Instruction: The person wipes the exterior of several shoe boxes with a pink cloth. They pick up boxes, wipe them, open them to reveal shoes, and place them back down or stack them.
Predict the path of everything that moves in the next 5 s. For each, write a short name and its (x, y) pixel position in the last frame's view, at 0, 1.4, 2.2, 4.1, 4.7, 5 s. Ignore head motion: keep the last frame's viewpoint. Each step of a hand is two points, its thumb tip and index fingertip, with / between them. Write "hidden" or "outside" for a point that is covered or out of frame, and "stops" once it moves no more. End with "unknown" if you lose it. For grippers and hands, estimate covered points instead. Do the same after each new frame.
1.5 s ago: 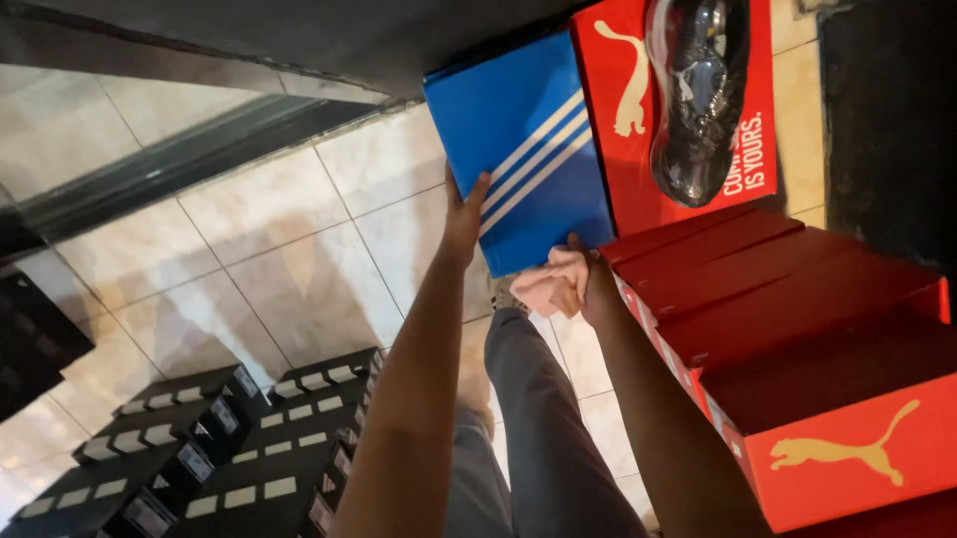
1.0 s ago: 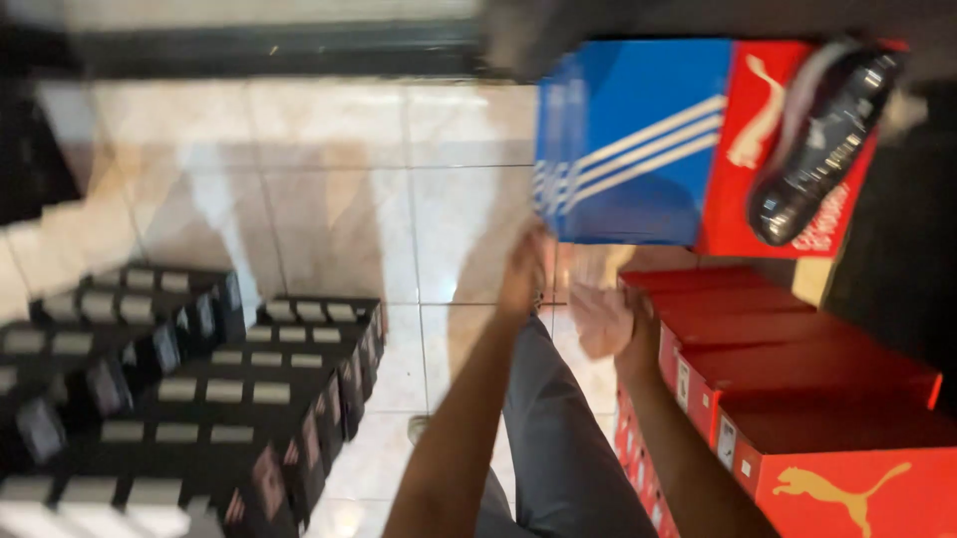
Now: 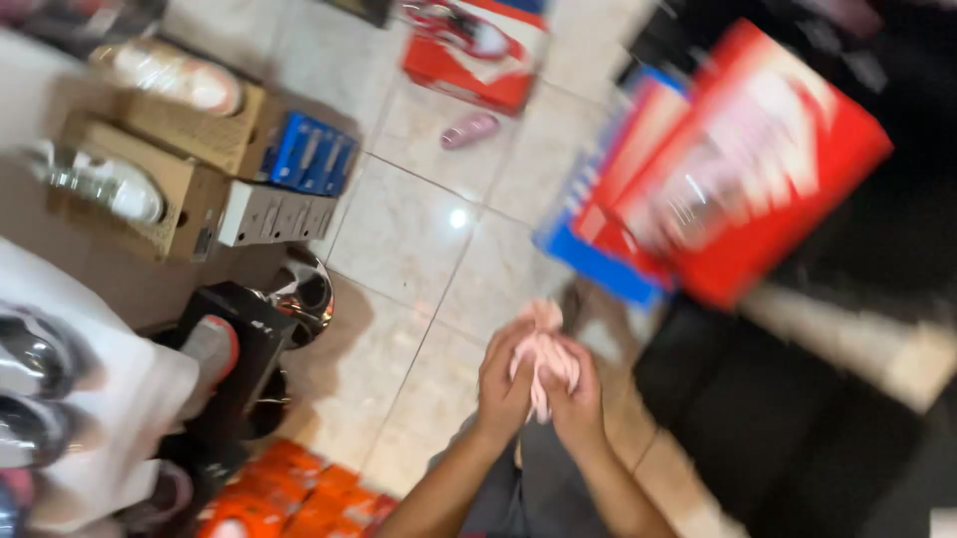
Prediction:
pink cloth: (543, 359) (477, 248) (691, 381) (550, 404) (592, 365) (581, 381)
blue Adidas shoe box: hidden hidden hidden (674, 239) (654, 299) (640, 338)
small pink sneaker: (470, 131) (462, 132) (603, 130) hidden hidden hidden
left hand: (528, 352)/(531, 325) (457, 177)/(448, 150) (584, 191)/(556, 145) (649, 303)/(662, 285) (630, 324)/(639, 310) (641, 325)/(648, 288)
right hand: (545, 369)/(558, 339) (485, 249)/(488, 241) (747, 339)/(743, 328) (544, 393)/(546, 389) (606, 360)/(600, 360) (575, 368)/(570, 364)

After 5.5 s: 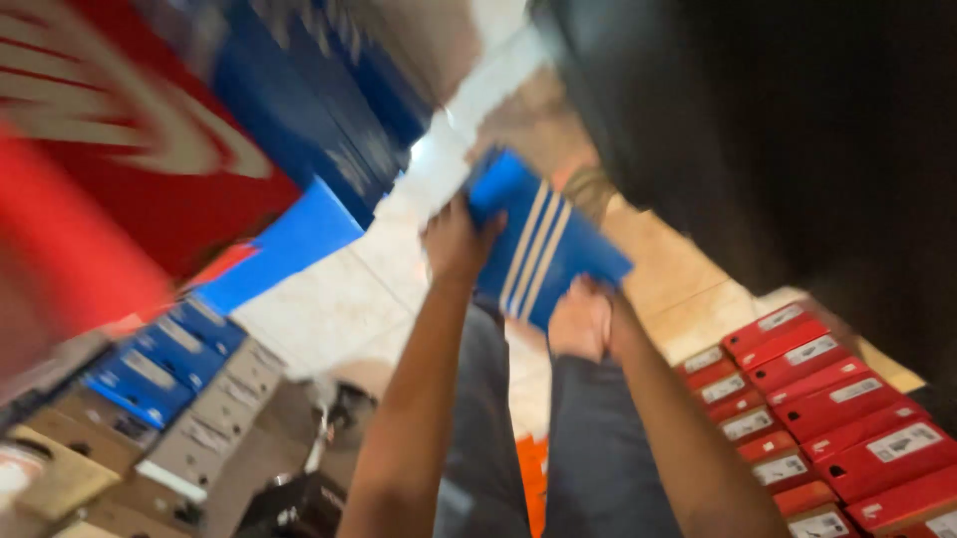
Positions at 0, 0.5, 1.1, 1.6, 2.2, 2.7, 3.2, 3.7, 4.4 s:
pink cloth: (579, 321) outside outside outside hidden hidden hidden hidden outside
blue Adidas shoe box: (538, 247) outside outside outside outside outside hidden outside outside
left hand: (503, 216)/(460, 195) outside unknown
right hand: (579, 293)/(580, 294) outside outside outside outside unknown

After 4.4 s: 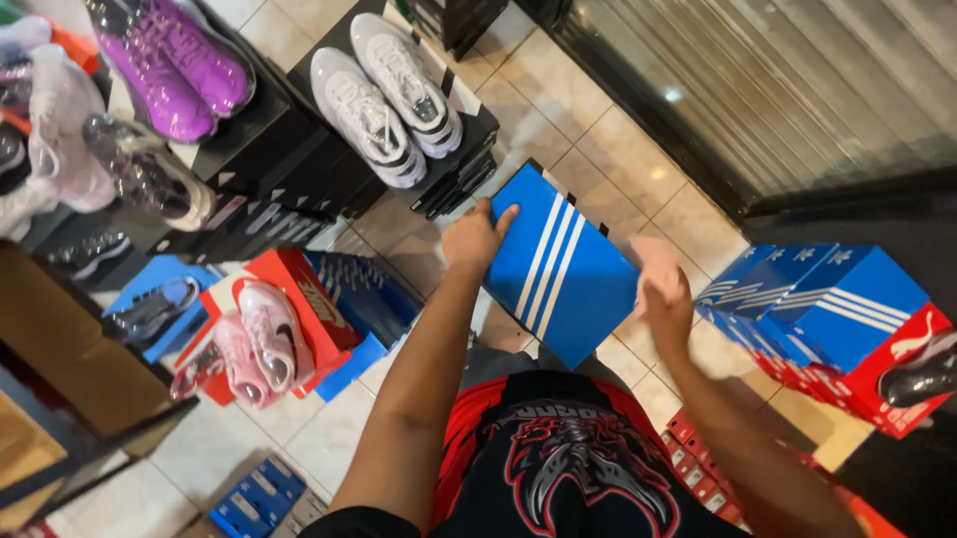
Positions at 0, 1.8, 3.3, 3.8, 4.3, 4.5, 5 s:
pink cloth: (653, 269) (479, 302) (553, 349) (495, 388) (469, 342) (429, 293) (438, 322)
blue Adidas shoe box: (553, 266) (543, 277) (575, 324) (526, 334) (515, 337) (519, 340) (524, 334)
left hand: (516, 209)/(489, 215) (463, 300)/(475, 274) (526, 365)/(480, 323) (436, 392)/(405, 365) (428, 390)/(399, 364) (438, 389)/(405, 364) (445, 390)/(414, 365)
right hand: (636, 285)/(653, 270) (566, 310)/(583, 246) (568, 344)/(550, 320) (516, 394)/(496, 389) (470, 357)/(444, 346) (440, 318)/(417, 295) (452, 341)/(442, 339)

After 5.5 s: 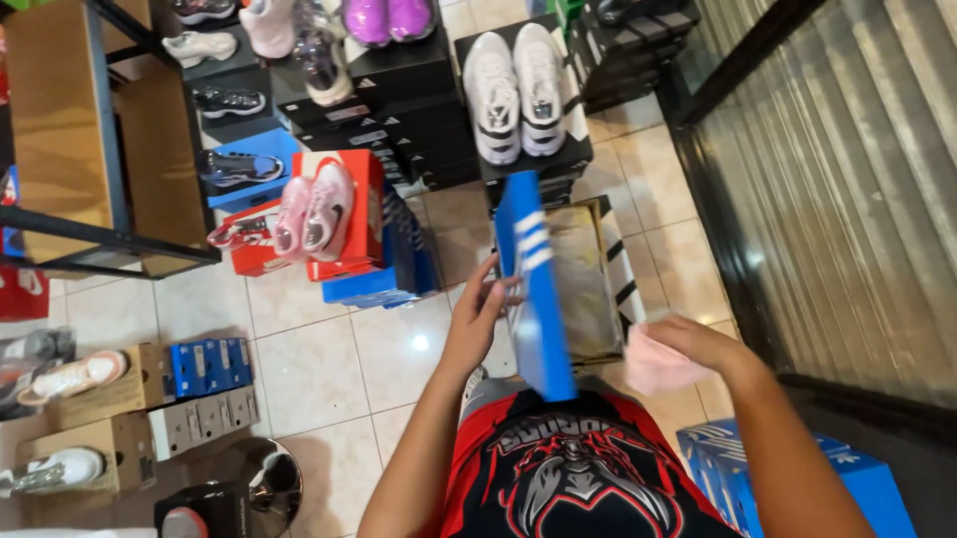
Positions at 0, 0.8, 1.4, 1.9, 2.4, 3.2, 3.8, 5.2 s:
pink cloth: (658, 363) (617, 399) outside outside outside (586, 427) (530, 352) (741, 420)
blue Adidas shoe box: (556, 287) (574, 297) (817, 510) outside (855, 518) hidden hidden (863, 529)
pink Nike sneaker with black swoosh: (327, 211) (327, 211) (327, 211) (327, 211) (327, 211) (327, 211) (327, 211) (658, 427)
left hand: (500, 284)/(492, 255) (552, 295)/(529, 280) (818, 500)/(795, 439) (815, 507)/(802, 476) (829, 484)/(806, 447) (529, 403)/(535, 389) (389, 299)/(384, 295) (633, 451)/(657, 383)
right hand: (639, 332)/(640, 341) (614, 372)/(611, 370) outside outside outside (589, 409)/(576, 393) (519, 329)/(512, 324) (698, 422)/(752, 401)

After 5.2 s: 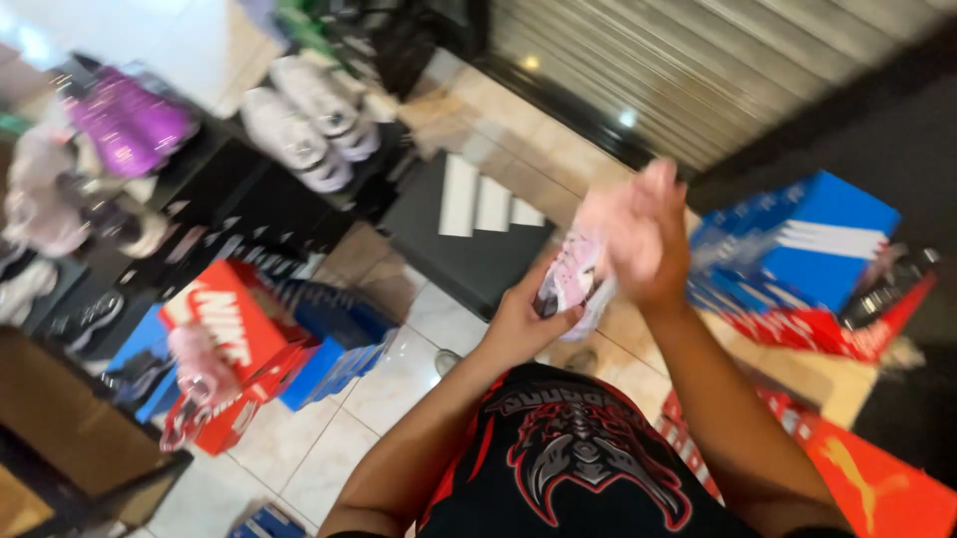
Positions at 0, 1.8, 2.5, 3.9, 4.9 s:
pink cloth: (628, 227) (779, 284) (785, 244) (895, 296) (783, 267)
pink Nike sneaker with black swoosh: (577, 281) (716, 252) (709, 274) (839, 256) (852, 234)
left hand: (581, 315)/(560, 251) (694, 263)/(706, 234) (685, 249)/(709, 261) (857, 223)/(832, 223) (689, 268)/(677, 255)
right hand: (603, 254)/(624, 208) (742, 329)/(768, 268) (755, 258)/(734, 263) (889, 273)/(891, 291) (783, 277)/(798, 280)

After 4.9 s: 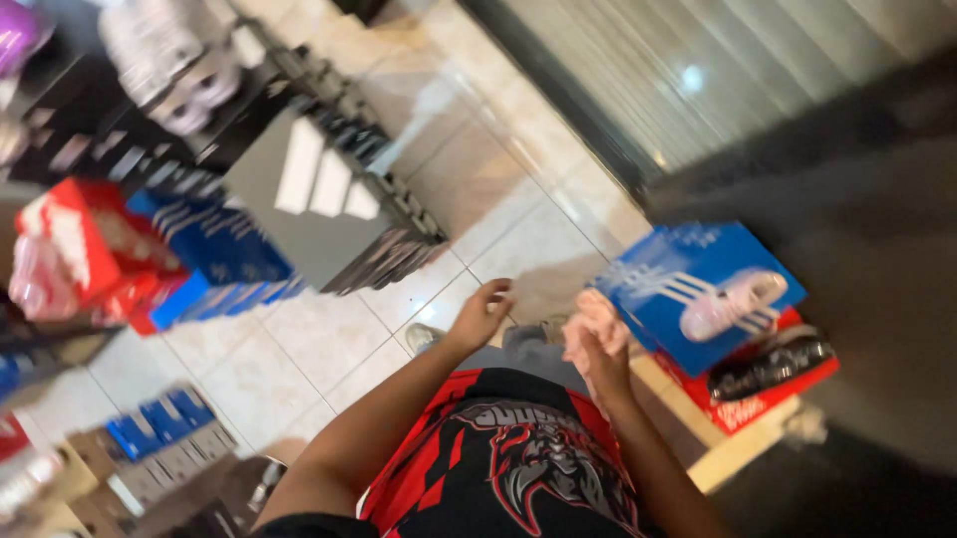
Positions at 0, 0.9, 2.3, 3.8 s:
pink cloth: (592, 329) (289, 256) (144, 256) (408, 386)
red Nike shoe box: (93, 247) (93, 247) (75, 237) (435, 371)
left hand: (514, 300)/(515, 281) (260, 272)/(263, 259) (46, 258)/(35, 252) (405, 346)/(421, 299)
right hand: (587, 340)/(601, 348) (278, 259)/(286, 224) (112, 266)/(157, 249) (385, 385)/(416, 371)

